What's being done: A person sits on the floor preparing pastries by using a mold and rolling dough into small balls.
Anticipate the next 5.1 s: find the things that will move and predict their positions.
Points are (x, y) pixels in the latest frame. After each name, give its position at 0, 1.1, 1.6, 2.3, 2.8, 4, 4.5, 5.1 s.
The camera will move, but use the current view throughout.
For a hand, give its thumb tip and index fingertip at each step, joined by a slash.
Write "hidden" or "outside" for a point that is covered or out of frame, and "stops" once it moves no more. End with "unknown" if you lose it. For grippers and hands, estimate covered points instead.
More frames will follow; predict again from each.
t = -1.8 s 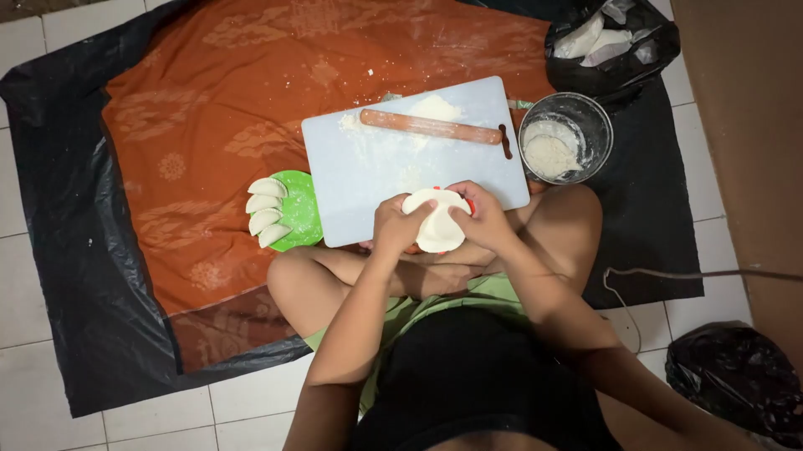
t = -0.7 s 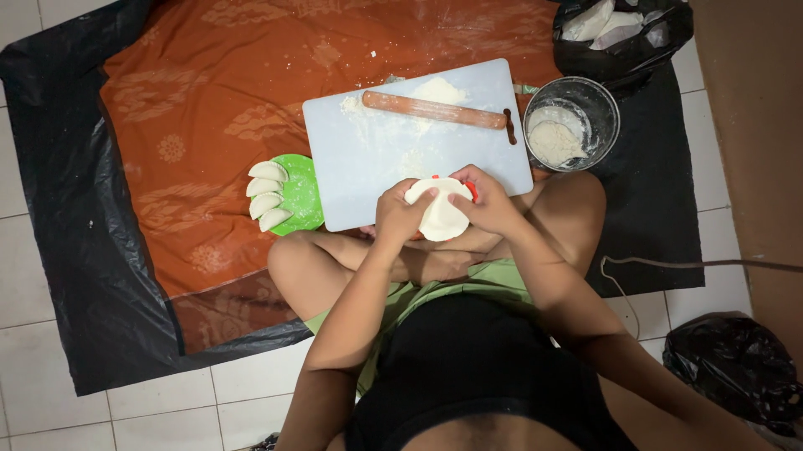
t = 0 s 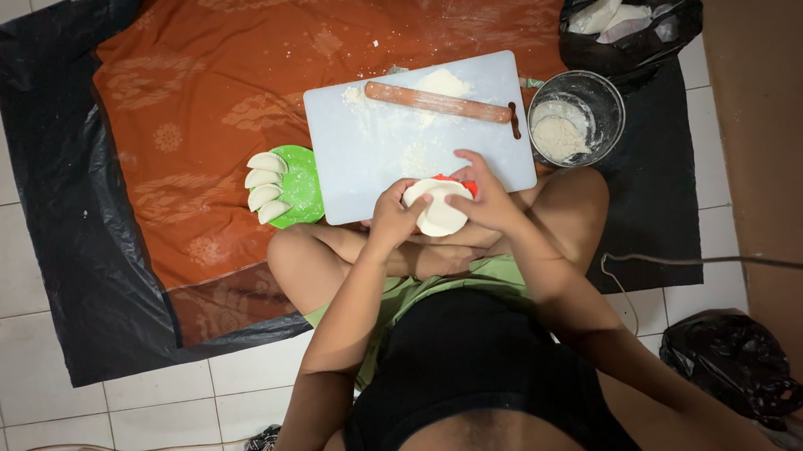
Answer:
red dumpling mold: (442, 202) (439, 192) (440, 197) (439, 194) (437, 193) (446, 195) (420, 181) (413, 135)
white pastry wrapper (dumpling): (439, 207) (435, 195) (437, 199) (435, 197) (439, 185) (446, 192) hidden hidden
small dough piece: hidden hidden hidden hidden hidden hidden (445, 177) (450, 153)
left hand: (429, 197)/(425, 187) (440, 206)/(413, 181) (425, 191)/(416, 190) (410, 183)/(415, 181) (444, 207)/(428, 171) (451, 204)/(441, 191) (434, 194)/(419, 176) (404, 135)/(395, 123)
right hand: (447, 202)/(457, 152) (450, 212)/(461, 147) (441, 197)/(448, 169) (458, 194)/(458, 165) (467, 179)/(450, 157) (442, 209)/(443, 175) (449, 177)/(452, 171) (434, 166)/(444, 129)

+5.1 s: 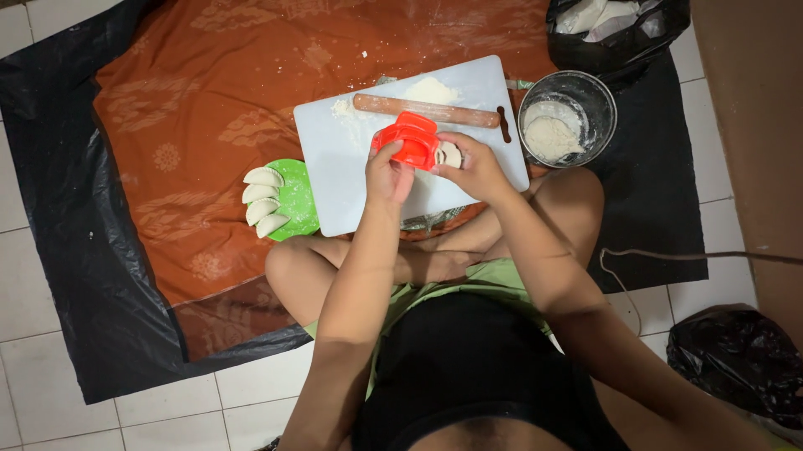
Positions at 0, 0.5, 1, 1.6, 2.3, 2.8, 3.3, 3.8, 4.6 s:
red dumpling mold: (409, 140) (404, 145) (416, 174) (438, 165) (404, 171) (395, 181) (399, 180) (402, 180) (340, 146)
white pastry wrapper (dumpling): hidden hidden hidden (421, 170) (351, 192) (273, 166) (273, 170) (277, 168) (283, 165)
small dough piece: (449, 155) (446, 164) (470, 151) stops
left hand: (400, 141)/(391, 130) (393, 145)/(386, 138) (408, 163)/(406, 156) (402, 172)/(389, 160) (356, 181)/(349, 178) (286, 163)/(269, 164) (273, 168)/(268, 161) (249, 137)/(249, 132) (342, 160)/(316, 151)
right hand: (430, 172)/(438, 135) (428, 174)/(436, 150) (441, 166)/(438, 147) (467, 157)/(471, 151) (432, 166)/(437, 159) (424, 175)/(433, 164) (428, 173)/(436, 163) (434, 170)/(440, 163) (447, 162)/(446, 152)

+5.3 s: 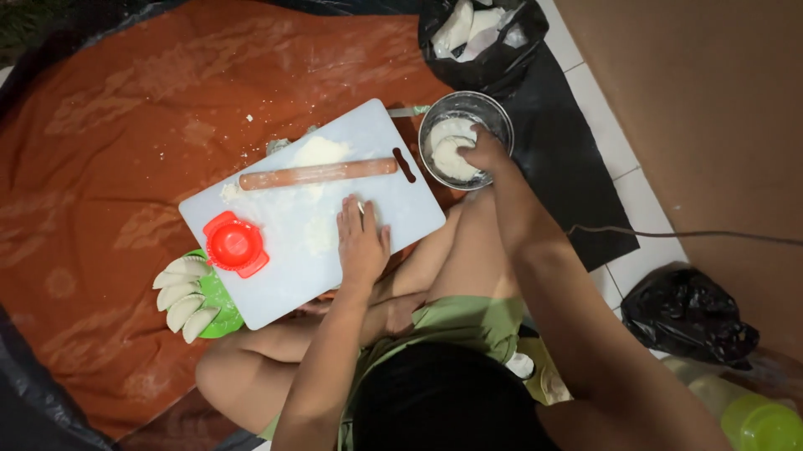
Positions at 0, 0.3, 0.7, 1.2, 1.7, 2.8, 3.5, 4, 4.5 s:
large dough lump: (453, 157) (454, 156) (446, 161) (447, 149) (445, 150) (449, 141) (441, 140) (446, 142) (446, 146)
right hand: (457, 148)/(473, 127) (447, 162)/(469, 137) (442, 167)/(455, 143) (455, 156)/(461, 133) (458, 154)/(450, 133) (466, 140)/(458, 126) (458, 161)/(454, 147) (467, 153)/(465, 145) (468, 148)/(465, 135)

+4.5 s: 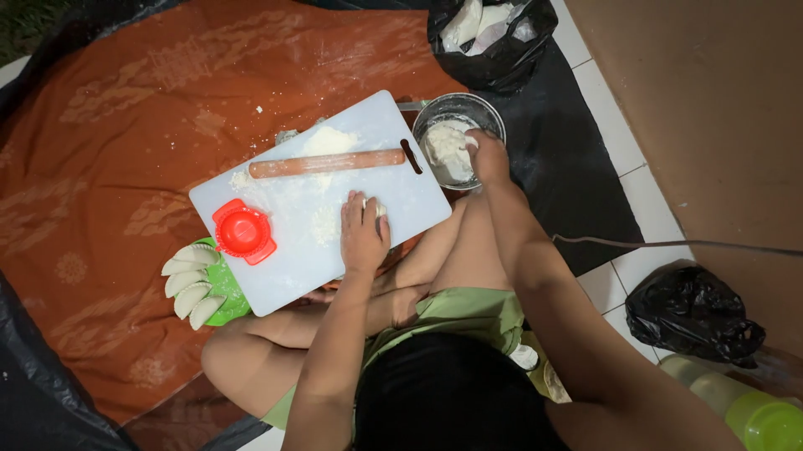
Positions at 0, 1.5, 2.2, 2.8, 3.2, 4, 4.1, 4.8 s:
right hand: (468, 146)/(466, 133) (470, 147)/(476, 140) (460, 152)/(465, 140) (463, 147)/(471, 135) (459, 146)/(459, 139) (459, 161)/(458, 158) (457, 155)/(464, 159) (467, 147)/(459, 137)

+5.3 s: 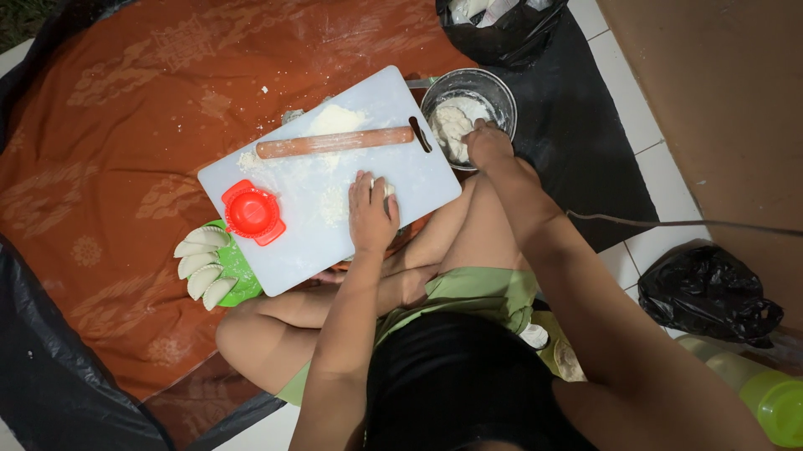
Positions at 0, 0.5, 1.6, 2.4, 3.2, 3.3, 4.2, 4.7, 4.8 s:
small dough piece: (385, 188) (385, 188) (370, 189) (353, 222) hidden hidden (342, 200) stops
large dough lump: (452, 127) (453, 131) (457, 135) (457, 135) (457, 135) (457, 135) (466, 116) (458, 106) (457, 105)
left hand: (393, 194)/(382, 179) (391, 195)/(381, 180) (356, 184)/(360, 173) (331, 201)/(358, 197) (359, 207)/(354, 194) (341, 198)/(356, 205) (335, 188)/(344, 181) (326, 181)/(347, 192) (326, 179)/(345, 193)
right hand: (466, 142)/(471, 142) (475, 143)/(470, 117) (404, 196)/(402, 177) (364, 230)/(345, 217) (387, 190)/(374, 187) (383, 201)/(364, 183) (456, 101)/(468, 89) (471, 88)/(472, 81) (453, 102)/(462, 103)

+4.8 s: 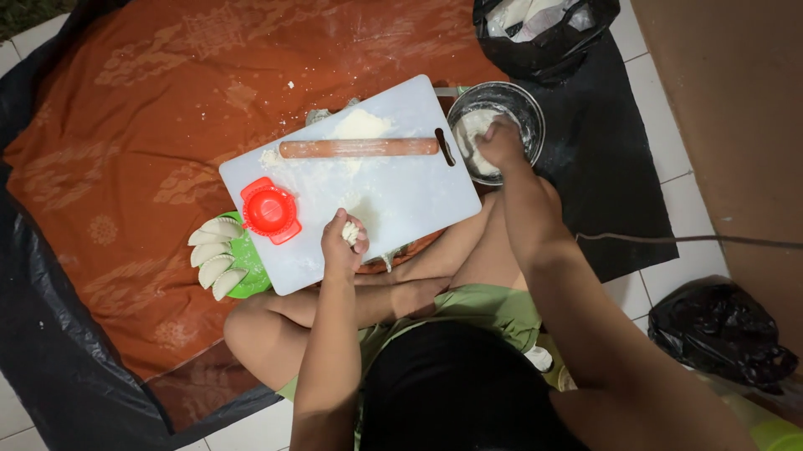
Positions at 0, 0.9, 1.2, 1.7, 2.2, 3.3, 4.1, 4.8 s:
small dough piece: (350, 233) (365, 239) (364, 237) (364, 235) (371, 227) (379, 253) (362, 247) (354, 269)
left hand: (338, 208)/(356, 224) (362, 221)/(368, 217) (362, 220)/(368, 216) (355, 215)/(369, 206) (352, 207)/(374, 195) (367, 242)/(380, 213) (338, 242)/(334, 208) (328, 242)/(334, 221)
right hand: (476, 136)/(484, 137) (489, 136)/(495, 128) (495, 128)/(499, 119) (495, 139)/(503, 125) (387, 233)/(393, 224) (373, 262)/(378, 243) (369, 256)/(369, 228) (359, 298)/(343, 254)

